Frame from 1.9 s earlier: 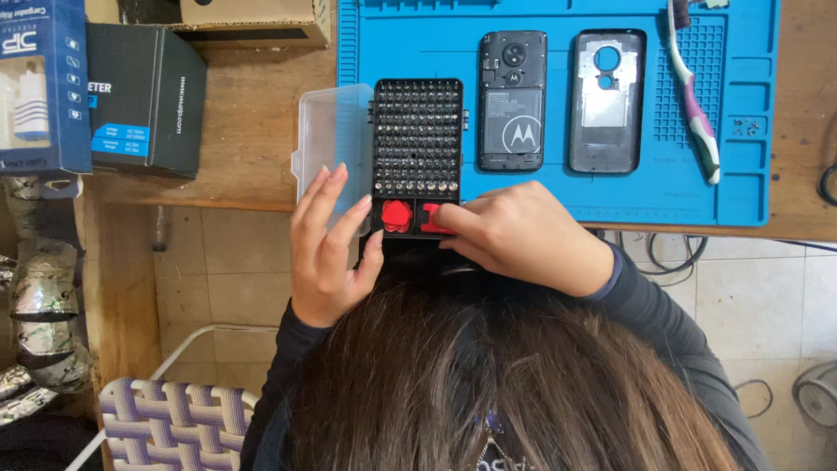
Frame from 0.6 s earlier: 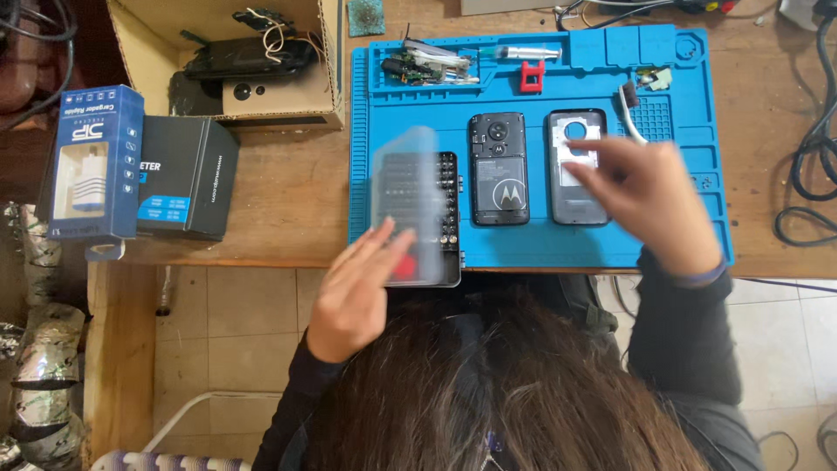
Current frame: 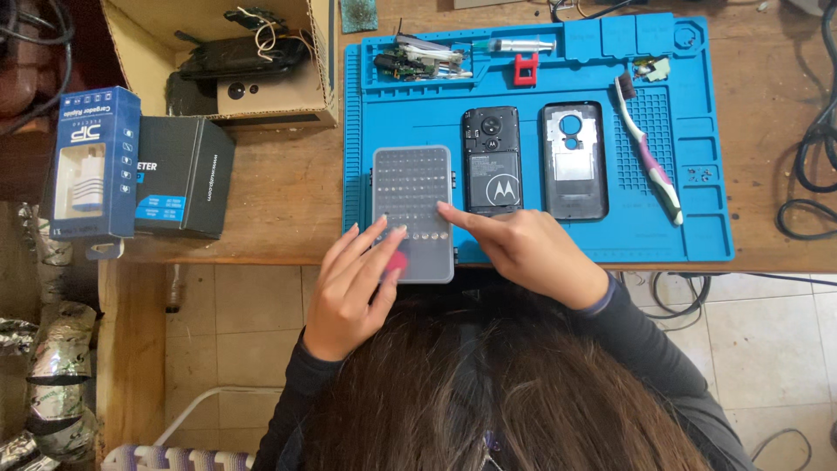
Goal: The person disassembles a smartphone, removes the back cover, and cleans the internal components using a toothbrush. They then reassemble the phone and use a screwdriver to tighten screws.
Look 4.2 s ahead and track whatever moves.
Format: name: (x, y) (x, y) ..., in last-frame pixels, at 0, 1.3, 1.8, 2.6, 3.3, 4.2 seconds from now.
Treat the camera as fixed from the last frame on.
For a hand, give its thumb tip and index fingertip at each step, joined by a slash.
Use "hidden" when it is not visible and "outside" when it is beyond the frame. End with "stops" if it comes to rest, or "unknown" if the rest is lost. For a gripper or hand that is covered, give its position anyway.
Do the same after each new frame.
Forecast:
clear-lidded screwdriver kit case: (412, 215) (335, 213) (298, 216) (418, 215) (415, 211) (414, 204)
left hand: (402, 271)/(404, 237) (302, 292)/(300, 229) (260, 241)/(262, 220) (412, 262)/(378, 206) (432, 284)/(371, 198) (329, 268)/(296, 237)
right hand: (484, 231)/(443, 206) (446, 258)/(431, 245) (443, 262)/(432, 256) (444, 212)/(463, 226) (441, 207)/(464, 224) (391, 257)/(392, 260)

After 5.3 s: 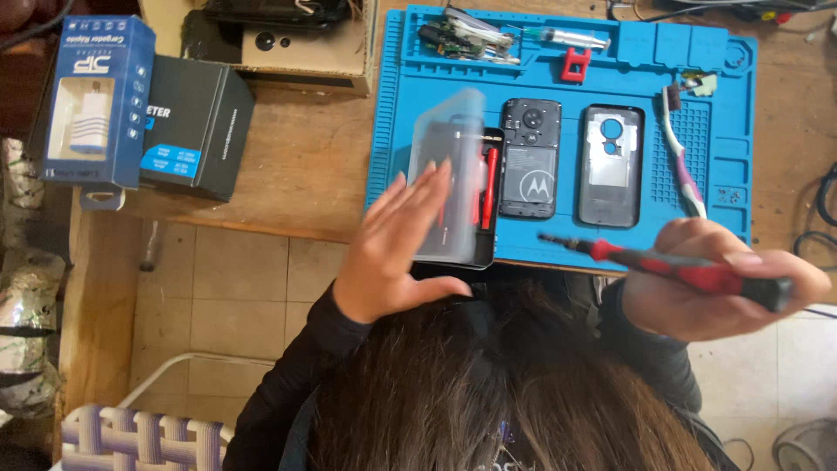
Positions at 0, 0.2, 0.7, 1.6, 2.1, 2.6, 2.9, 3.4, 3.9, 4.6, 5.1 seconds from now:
clear-lidded screwdriver kit case: (454, 190) (467, 185) (462, 181) (403, 185) (339, 173) (304, 162) (307, 148) (295, 153) stops
red and black screwdriver: (680, 270) (707, 268) (627, 256) (622, 257) (622, 258) (603, 240) (587, 220) (552, 208) (488, 132) (519, 206) (534, 250)
left hand: (470, 291)/(443, 183) (537, 290)/(515, 146) (520, 254)/(535, 159) (405, 226)/(381, 145) (347, 219)/(313, 144) (338, 215)/(311, 149) (341, 206)/(315, 141) (495, 207)/(514, 194) (493, 130)/(492, 160) (535, 206)/(513, 228) (566, 269)/(522, 251)
right hand: (734, 279)/(739, 258) (786, 304)/(773, 265) (673, 289)/(664, 246) (657, 280)/(651, 247) (641, 271)/(653, 248) (619, 244)/(639, 220) (600, 205)/(605, 194) (537, 243)/(521, 246) (514, 241)/(500, 197) (584, 209)/(571, 185) (564, 215)/(574, 177)

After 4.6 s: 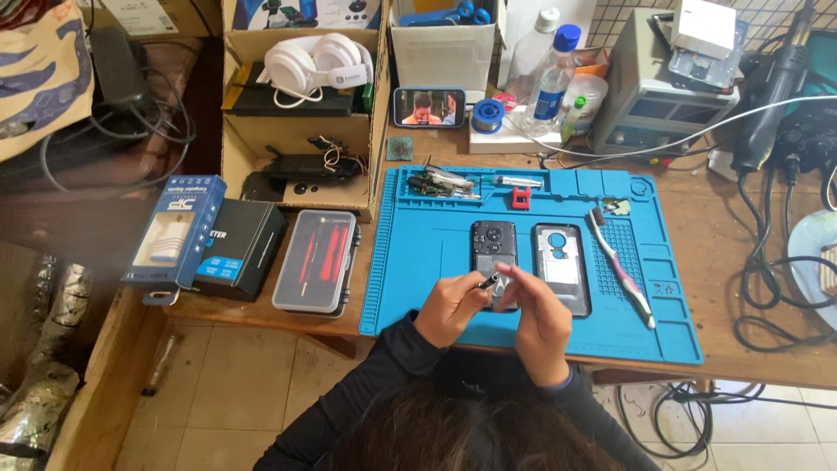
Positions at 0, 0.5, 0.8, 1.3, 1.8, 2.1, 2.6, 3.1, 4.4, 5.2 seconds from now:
red and black screwdriver: (479, 288) (498, 325) (500, 326) (502, 314) (488, 279) (494, 295) (492, 292) (494, 299) (490, 299) (487, 294)
left hand: (488, 286)/(479, 308) (522, 337)/(491, 328) (522, 338)/(492, 329) (526, 322)/(494, 321) (501, 275)/(471, 308) (519, 296)/(477, 313) (515, 292)/(474, 313) (518, 301)/(476, 316) (514, 301)/(473, 317) (511, 291)/(474, 311)
right hand: (526, 287)/(511, 269) (511, 292)/(511, 262) (509, 292)/(509, 264) (514, 290)/(524, 257) (550, 278)/(567, 266) (554, 279)/(581, 273) (560, 279)/(584, 274) (551, 278)/(593, 268) (545, 285)/(577, 281) (522, 285)/(548, 274)

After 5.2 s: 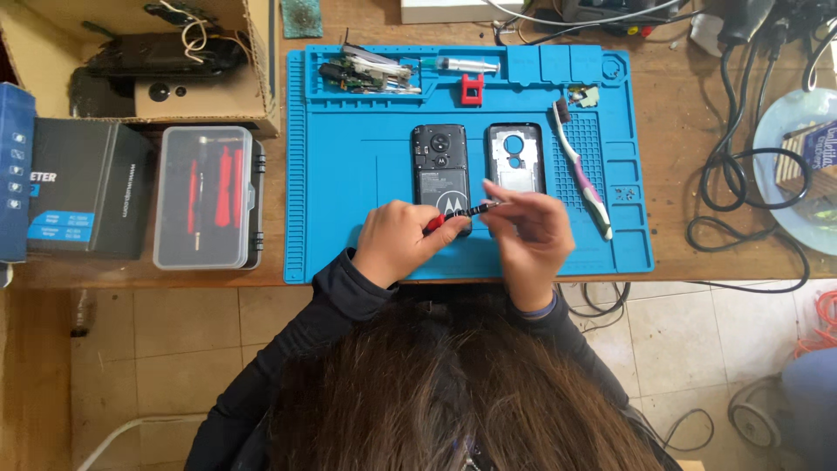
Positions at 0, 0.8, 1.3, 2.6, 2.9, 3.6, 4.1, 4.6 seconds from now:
red and black screwdriver: (435, 224) (398, 182) (295, 188) (351, 207) (348, 250) (420, 355) stops
phone back cover: (515, 167) (517, 181) (468, 167) (345, 179) stops
pink and white toothbrush: (579, 170) (579, 170) (579, 170) (579, 170) (575, 175) (471, 280) (467, 271) (459, 284)
left hand: (464, 220)/(421, 243) (417, 196)/(408, 201) (318, 202)/(284, 174) (363, 222)/(370, 210) (362, 269)/(370, 286) (419, 367)/(419, 372) (416, 369)/(414, 375) (413, 371)/(410, 375)
right hand: (477, 214)/(510, 199) (497, 251)/(498, 218) (473, 230)/(479, 236) (510, 219)/(512, 216) (578, 193)/(586, 181) (495, 301)/(462, 285) (476, 298)/(451, 285) (469, 317)/(440, 298)

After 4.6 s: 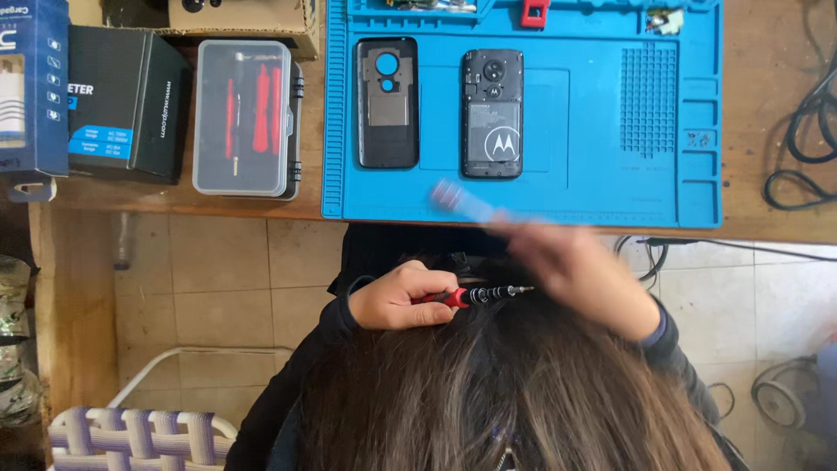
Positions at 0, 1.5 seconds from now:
pink and white toothbrush: (505, 225) (493, 191)
right hand: (514, 260)/(483, 239) (501, 235)/(468, 207)

